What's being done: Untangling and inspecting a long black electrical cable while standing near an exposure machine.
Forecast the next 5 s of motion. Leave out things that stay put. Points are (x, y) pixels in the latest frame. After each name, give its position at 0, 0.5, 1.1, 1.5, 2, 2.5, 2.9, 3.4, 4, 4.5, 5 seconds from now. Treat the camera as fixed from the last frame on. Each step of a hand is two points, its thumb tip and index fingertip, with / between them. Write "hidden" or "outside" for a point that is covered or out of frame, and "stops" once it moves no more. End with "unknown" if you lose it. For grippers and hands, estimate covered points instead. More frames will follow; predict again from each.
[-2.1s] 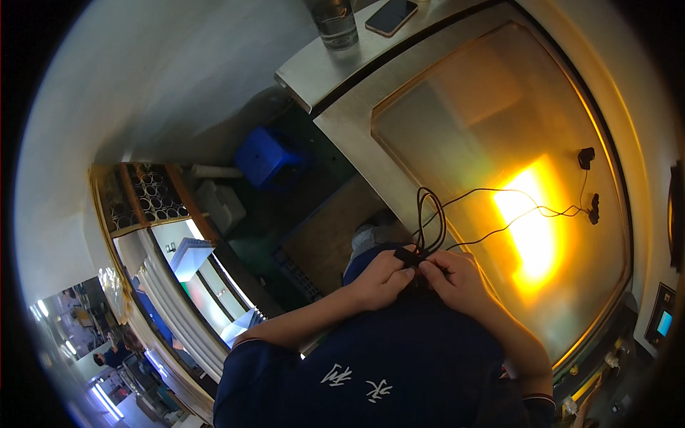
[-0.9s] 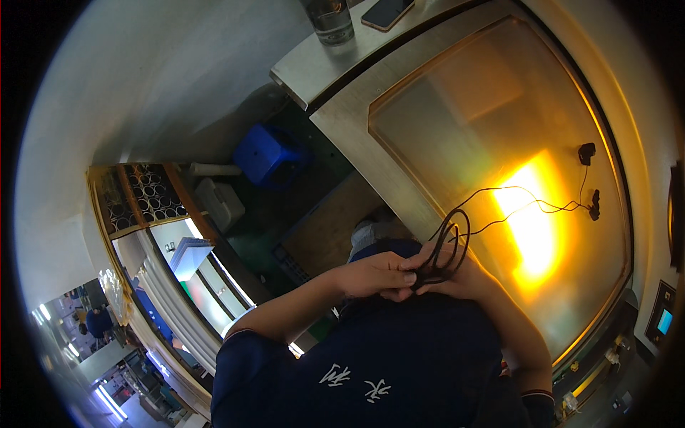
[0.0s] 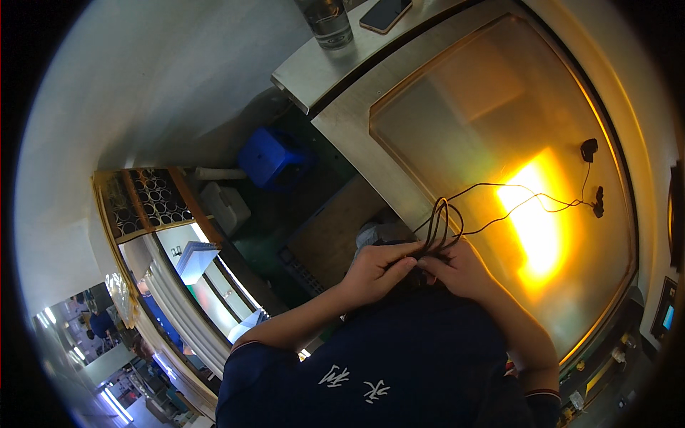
long black cable: (441, 230) (444, 233) (446, 237) (446, 236) (444, 229) (453, 232) (456, 229) (441, 214) (451, 223) (445, 219) (455, 220)
left hand: (413, 263)/(420, 242) (409, 260)/(416, 243) (413, 260)/(411, 254) (414, 266)/(417, 250) (414, 259)/(411, 251) (424, 268)/(418, 267) (417, 256)/(418, 241) (412, 249)/(411, 245) (423, 255)/(417, 268) (424, 251)/(416, 268) (433, 258)/(425, 274)
right hand: (420, 260)/(416, 260) (421, 266)/(413, 257) (424, 268)/(418, 260) (423, 265)/(420, 255) (425, 255)/(424, 245) (431, 263)/(425, 253) (433, 258)/(430, 235) (427, 253)/(430, 245) (438, 254)/(437, 254) (433, 253)/(433, 245) (435, 254)/(431, 250)

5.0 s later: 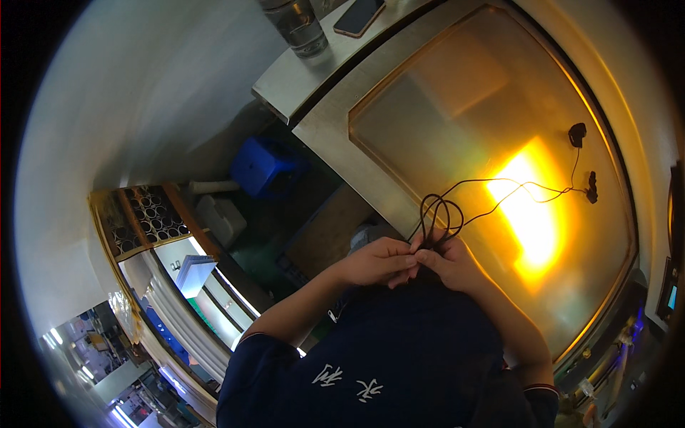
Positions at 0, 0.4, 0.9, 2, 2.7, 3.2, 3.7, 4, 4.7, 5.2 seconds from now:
long black cable: (437, 219) (432, 220) (423, 206) (481, 226) (463, 192) (438, 24) (563, 21) (576, 121) (548, 177) (502, 278)
small black device with strap: (577, 135) (577, 135) (577, 135) (577, 135) (577, 135) (413, 150) (507, 157) (479, 216) (540, 245) (505, 220)
small black device with strap: (592, 187) (592, 187) (592, 187) (592, 187) (592, 187) (455, 145) (478, 118) (500, 201) (612, 227) (558, 240)
left hand: (417, 258)/(411, 275) (422, 237)/(425, 214) (429, 203)/(431, 208) (452, 232)/(460, 187) (433, 190)/(440, 179) (311, 52)/(348, 45) unknown
right hand: (418, 254)/(414, 250) (411, 257)/(409, 246) (398, 270)/(395, 247) (515, 217)/(535, 208) (521, 234)/(542, 207) (514, 164)/(534, 113) (552, 177)/(584, 115) (566, 221)/(595, 177) (648, 277)/(657, 261) (581, 286)/(586, 275)

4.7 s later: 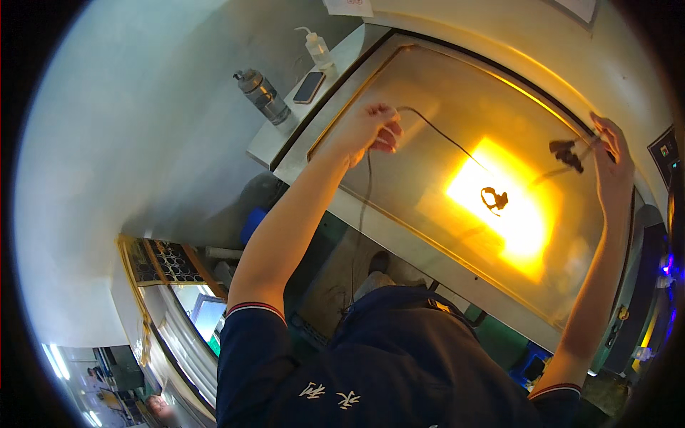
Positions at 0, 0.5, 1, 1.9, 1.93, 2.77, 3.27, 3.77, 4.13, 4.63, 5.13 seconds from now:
long black cable: (417, 113) (447, 221) (456, 261) (466, 258) (465, 258) (467, 255) (459, 254) (459, 254) (459, 254) (454, 252) (394, 216)
small black device with strap: (493, 199) (436, 175) (436, 184) (451, 190) (450, 190) (443, 197) (263, 339) (390, 407) (466, 426) hidden hidden
small black device with strap: (565, 154) (528, 202) (535, 209) (535, 209) (535, 209) (535, 209) (535, 209) (535, 209) (535, 209) (535, 209) (489, 224)
left hand: (395, 112)/(396, 121) (349, 125)/(352, 133) (425, 205)/(431, 177) (440, 186)/(442, 205) (440, 186)/(441, 205) (434, 212)/(431, 210) (259, 349)/(253, 354) (227, 394)/(227, 391) (329, 285)/(326, 275) (432, 247)/(431, 238) (346, 246)/(355, 248)
right hand: (598, 139)/(595, 119) (555, 214)/(555, 204) (523, 262)/(523, 255) (519, 258)/(518, 253) (519, 258)/(518, 253) (512, 262)/(512, 254) (439, 401)/(439, 401) outside/(429, 423) (467, 427)/(479, 422) unknown

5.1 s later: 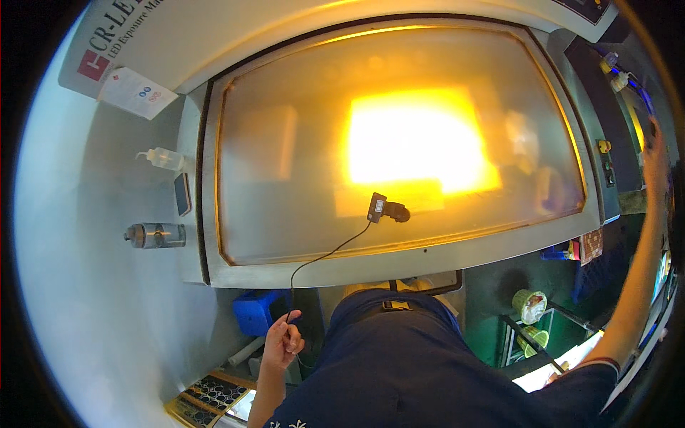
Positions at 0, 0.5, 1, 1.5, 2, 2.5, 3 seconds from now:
long black cable: (305, 264) (303, 249) (289, 251) (264, 281) (238, 293) (224, 302) (248, 298)
small black device with strap: (652, 128) (448, 147) stops
small black device with strap: (386, 209) (388, 211) (388, 211) (338, 208) (242, 261) (234, 270) (256, 261)
left hand: (284, 320)/(294, 315) (299, 290)/(301, 288) (358, 244)/(346, 217) (318, 221)/(318, 204) (246, 283)/(232, 270) (282, 307)/(260, 296) (285, 267)/(272, 246)
right hand: (629, 122)/(635, 105) (443, 159)/(443, 140) (447, 232)/(462, 203) (340, 224)/(340, 186) (252, 279)/(236, 234) (250, 280)/(232, 244) (265, 275)/(245, 235)

